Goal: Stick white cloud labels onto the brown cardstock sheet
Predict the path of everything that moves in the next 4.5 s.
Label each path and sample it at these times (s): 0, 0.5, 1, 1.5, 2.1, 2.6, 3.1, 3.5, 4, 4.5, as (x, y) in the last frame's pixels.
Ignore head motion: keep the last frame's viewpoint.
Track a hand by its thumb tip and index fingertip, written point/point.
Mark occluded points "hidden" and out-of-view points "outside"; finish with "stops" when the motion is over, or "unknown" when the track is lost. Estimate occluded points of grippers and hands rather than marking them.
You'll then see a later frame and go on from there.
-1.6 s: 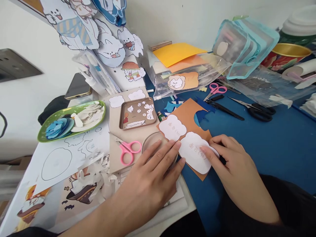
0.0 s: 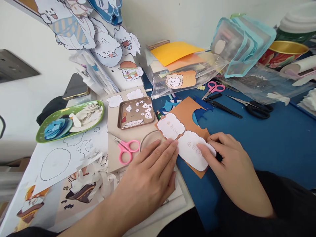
large white cloud label: (194, 150) (195, 150) (194, 151) (195, 153) (196, 152) (199, 150) (211, 143) (200, 146) (198, 146) (198, 146)
left hand: (174, 169)/(181, 151) (175, 169)/(182, 150) (175, 174)/(184, 162) (174, 173)/(183, 161) (174, 174)/(183, 160) (175, 171)/(183, 155) (178, 171)/(180, 154) (176, 171)/(182, 154) (175, 171)/(185, 155) (175, 171)/(186, 155)
right hand: (199, 145)/(204, 156) (200, 145)/(204, 156) (200, 146)/(203, 156) (203, 156)/(208, 171) (193, 138)/(199, 144) (199, 137)/(201, 144) (215, 129)/(212, 132) (199, 131)/(198, 138) stops

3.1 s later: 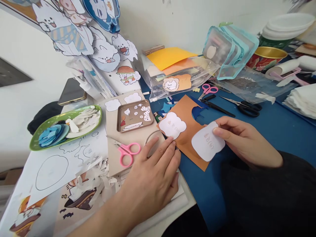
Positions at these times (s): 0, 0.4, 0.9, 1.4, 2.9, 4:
large white cloud label: (208, 142) (199, 145) (197, 145) (196, 145) (207, 132) (196, 143)
right hand: (211, 128)/(209, 131) (197, 130)/(196, 137) (196, 131)/(195, 138) (196, 131)/(196, 138) (206, 120)/(203, 124) (196, 130)/(196, 136)

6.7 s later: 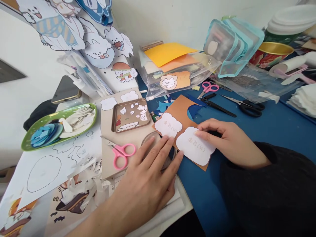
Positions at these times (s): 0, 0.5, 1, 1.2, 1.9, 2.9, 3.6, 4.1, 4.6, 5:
left hand: (173, 173)/(184, 155) (174, 173)/(184, 155) (174, 172)/(184, 154) (175, 173)/(184, 154) (174, 175)/(183, 154) (175, 173)/(182, 151) (175, 173)/(182, 151) (175, 173)/(182, 150) (194, 164)/(190, 134) (191, 164)/(186, 133)
right hand: (195, 132)/(195, 137) (195, 132)/(195, 137) (197, 132)/(198, 138) (197, 133)/(198, 138) (194, 132)/(195, 139) (195, 129)/(195, 136) (194, 131)/(194, 138) (193, 132)/(196, 139) (192, 131)/(193, 137) (189, 124)/(202, 138)

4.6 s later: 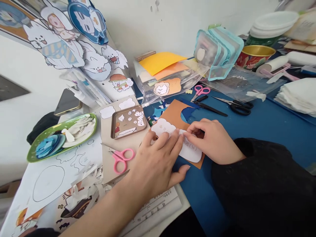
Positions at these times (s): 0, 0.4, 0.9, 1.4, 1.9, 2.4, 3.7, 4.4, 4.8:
large white cloud label: (189, 147) (192, 146) (188, 145) (185, 144) (189, 143) (188, 142) (192, 153) (192, 165) (192, 159)
black tweezers: (211, 109) (211, 109) (211, 109) (211, 109) (211, 109) (211, 109) (211, 109) (204, 108) (200, 107)
left hand: (188, 164)/(184, 136) (187, 164)/(181, 135) (188, 165)/(181, 136) (188, 164)/(182, 136) (184, 156)/(183, 135) (180, 154)/(180, 133) (162, 167)/(160, 175) (172, 183)/(170, 163) (182, 168)/(176, 154)
right hand: (187, 133)/(188, 139) (183, 126)/(196, 139) (185, 136)/(184, 125) (204, 145)/(192, 121) (201, 151)/(194, 156) (203, 152)/(194, 153) (184, 138)/(184, 138) (204, 109)/(201, 107) (201, 110)/(202, 109)

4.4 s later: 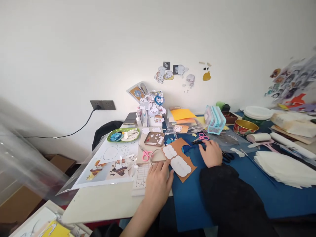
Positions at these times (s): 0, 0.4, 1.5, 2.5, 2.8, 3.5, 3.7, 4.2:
large white cloud label: (181, 166) (182, 163) (166, 166) (167, 171) stops
small white cloud label: (169, 151) (171, 149) (161, 144) (157, 154) (162, 155) stops
brown cardstock sheet: (179, 154) (181, 152) (173, 153) (168, 160) (171, 162) stops
black tweezers: (201, 147) (198, 145) (177, 149) (183, 160) (176, 160) stops
left hand: (169, 169)/(171, 162) (176, 166)/(175, 159) (168, 160)/(162, 148) (162, 168)/(156, 154) (165, 170)/(159, 156) (160, 166)/(160, 156) stops
right hand: (198, 146)/(198, 145) (198, 146)/(199, 147) (170, 154)/(170, 152) (169, 163)/(170, 163) (166, 165)/(167, 163) (165, 165)/(169, 166) stops

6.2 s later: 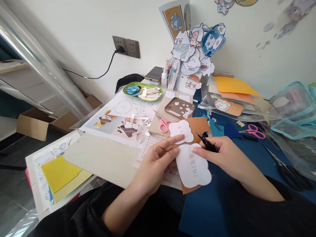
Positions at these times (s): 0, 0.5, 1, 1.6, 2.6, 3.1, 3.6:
large white cloud label: (193, 166) (195, 166) (196, 164) (196, 165) (201, 163) (202, 163) (202, 161)
left hand: (183, 147)/(185, 137) (184, 150)/(186, 136) (190, 161)/(186, 136) (185, 152)/(187, 136) (193, 164)/(187, 135) (194, 169)/(188, 136) (191, 161)/(187, 135)
right hand: (192, 148)/(202, 156) (192, 148)/(203, 156) (193, 147)/(203, 155) (194, 146)/(206, 155) (196, 144)/(203, 151) (196, 152)/(201, 151) (196, 151)/(203, 150)

